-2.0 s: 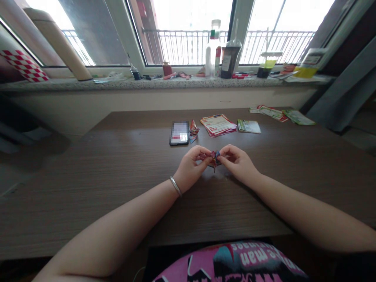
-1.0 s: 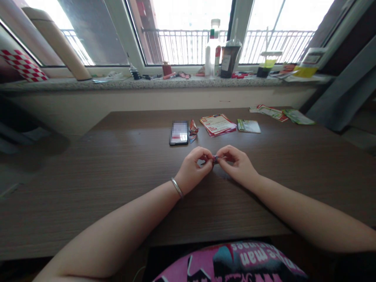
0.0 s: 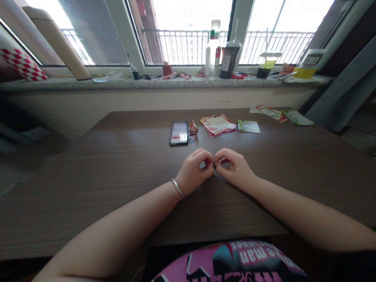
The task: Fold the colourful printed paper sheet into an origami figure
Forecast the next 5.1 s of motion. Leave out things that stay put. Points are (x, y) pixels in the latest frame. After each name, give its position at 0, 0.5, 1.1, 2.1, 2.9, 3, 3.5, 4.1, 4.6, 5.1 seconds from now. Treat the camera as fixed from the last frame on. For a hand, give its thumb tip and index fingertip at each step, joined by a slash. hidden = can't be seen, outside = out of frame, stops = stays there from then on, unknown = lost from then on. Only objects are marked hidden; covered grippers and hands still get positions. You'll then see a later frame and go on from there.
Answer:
left hand: (210, 165)/(212, 166) (211, 165)/(213, 164) (206, 168)/(211, 165) (213, 169)/(214, 164) (206, 163)/(208, 151) (206, 163)/(207, 152) (206, 165)/(208, 154) (211, 166)/(214, 158) (210, 160)/(212, 157) (212, 161)/(211, 161)
right hand: (217, 165)/(216, 166) (215, 165)/(213, 163) (213, 168)/(213, 166) (213, 164)/(216, 164) (213, 163)/(218, 160) (214, 161)/(217, 160) (214, 164)/(218, 160) (216, 154)/(220, 156) (217, 159)/(217, 157) (216, 160)/(215, 161)

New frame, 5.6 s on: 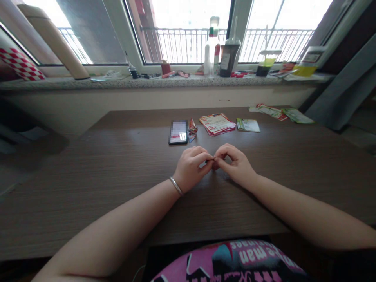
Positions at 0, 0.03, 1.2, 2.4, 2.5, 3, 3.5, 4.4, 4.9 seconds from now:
left hand: (213, 161)/(212, 162) (213, 161)/(212, 161) (206, 167)/(210, 165) (209, 176)/(215, 163) (209, 175)/(214, 162) (209, 179)/(214, 163) (208, 181)/(213, 165) (206, 179)/(213, 162) (206, 178)/(210, 161)
right hand: (216, 159)/(215, 161) (216, 159)/(215, 160) (217, 166)/(214, 166) (216, 161)/(210, 153) (216, 160)/(210, 152) (215, 160)/(207, 153) (212, 158)/(204, 149) (203, 145)/(202, 140) (213, 156)/(210, 146)

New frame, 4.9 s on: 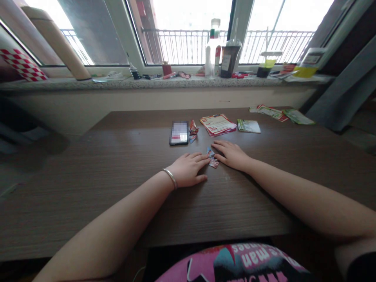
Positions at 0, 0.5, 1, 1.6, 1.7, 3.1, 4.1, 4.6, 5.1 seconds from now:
colourful partly folded paper: (212, 159) (213, 162) stops
left hand: (208, 178)/(212, 161) (208, 173)/(208, 166) (210, 174)/(209, 165) (208, 166)/(206, 166) (207, 165)/(205, 166) (206, 164)/(204, 166) (197, 164)/(195, 165) (205, 165)/(206, 166) (203, 163)/(207, 162)
right hand: (214, 156)/(211, 146) (221, 159)/(217, 160) (217, 171)/(214, 165) (222, 164)/(222, 166) (222, 164)/(222, 166) (220, 163)/(221, 164) (222, 162)/(224, 164) (222, 163)/(223, 164) (223, 163)/(219, 164)

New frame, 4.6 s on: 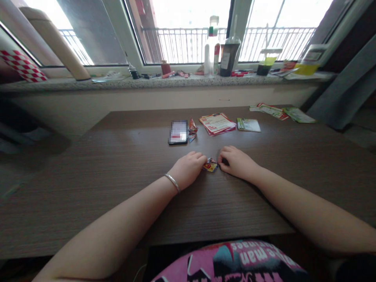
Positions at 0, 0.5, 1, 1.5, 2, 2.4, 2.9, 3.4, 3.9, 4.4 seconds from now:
left hand: (203, 165)/(204, 166) (201, 163)/(204, 162) (205, 159)/(204, 163) (208, 166)/(204, 165) (209, 168)/(205, 167) (207, 169)/(206, 169) (203, 171)/(206, 172) (201, 173)/(205, 174) (199, 173)/(201, 176) unknown

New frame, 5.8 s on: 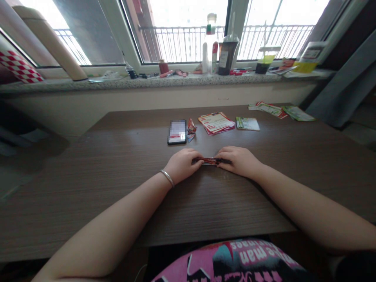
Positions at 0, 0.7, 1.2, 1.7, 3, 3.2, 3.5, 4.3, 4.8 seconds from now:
colourful partly folded paper: (209, 161) (211, 156) (211, 154) (211, 151) (208, 155) (210, 156) stops
left hand: (203, 162)/(203, 161) (207, 157)/(206, 157) (203, 151)/(206, 152) (204, 150)/(204, 148) (205, 156)/(205, 158) (205, 159)/(204, 161) (205, 157)/(207, 155) (209, 158)/(209, 157) (207, 158)/(208, 158)
right hand: (218, 165)/(216, 161) (217, 159)/(222, 162) (218, 157)/(224, 160) (220, 157)/(222, 157) (219, 156)/(221, 146) (220, 156)/(222, 146) (219, 157)/(222, 149) (217, 158)/(215, 158) (219, 157)/(217, 157)

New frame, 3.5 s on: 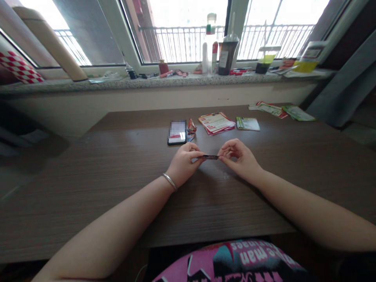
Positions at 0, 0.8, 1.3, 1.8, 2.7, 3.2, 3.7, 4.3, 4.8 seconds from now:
colourful partly folded paper: (210, 157) (212, 157) (212, 156) (211, 159) (209, 163) stops
left hand: (205, 158)/(208, 156) (209, 159)/(209, 159) (208, 159)/(208, 160) (211, 164)/(210, 167) (206, 170)/(205, 164) (205, 167)/(203, 164) (204, 166)/(202, 165) (204, 167)/(204, 166) (200, 166)/(197, 167)
right hand: (219, 158)/(223, 151) (218, 160)/(216, 160) (219, 159)/(218, 159) (217, 162)/(217, 163) (215, 170)/(213, 165) (218, 166)/(216, 164) (220, 164)/(218, 163) (218, 165)/(217, 164) (220, 164)/(221, 165)

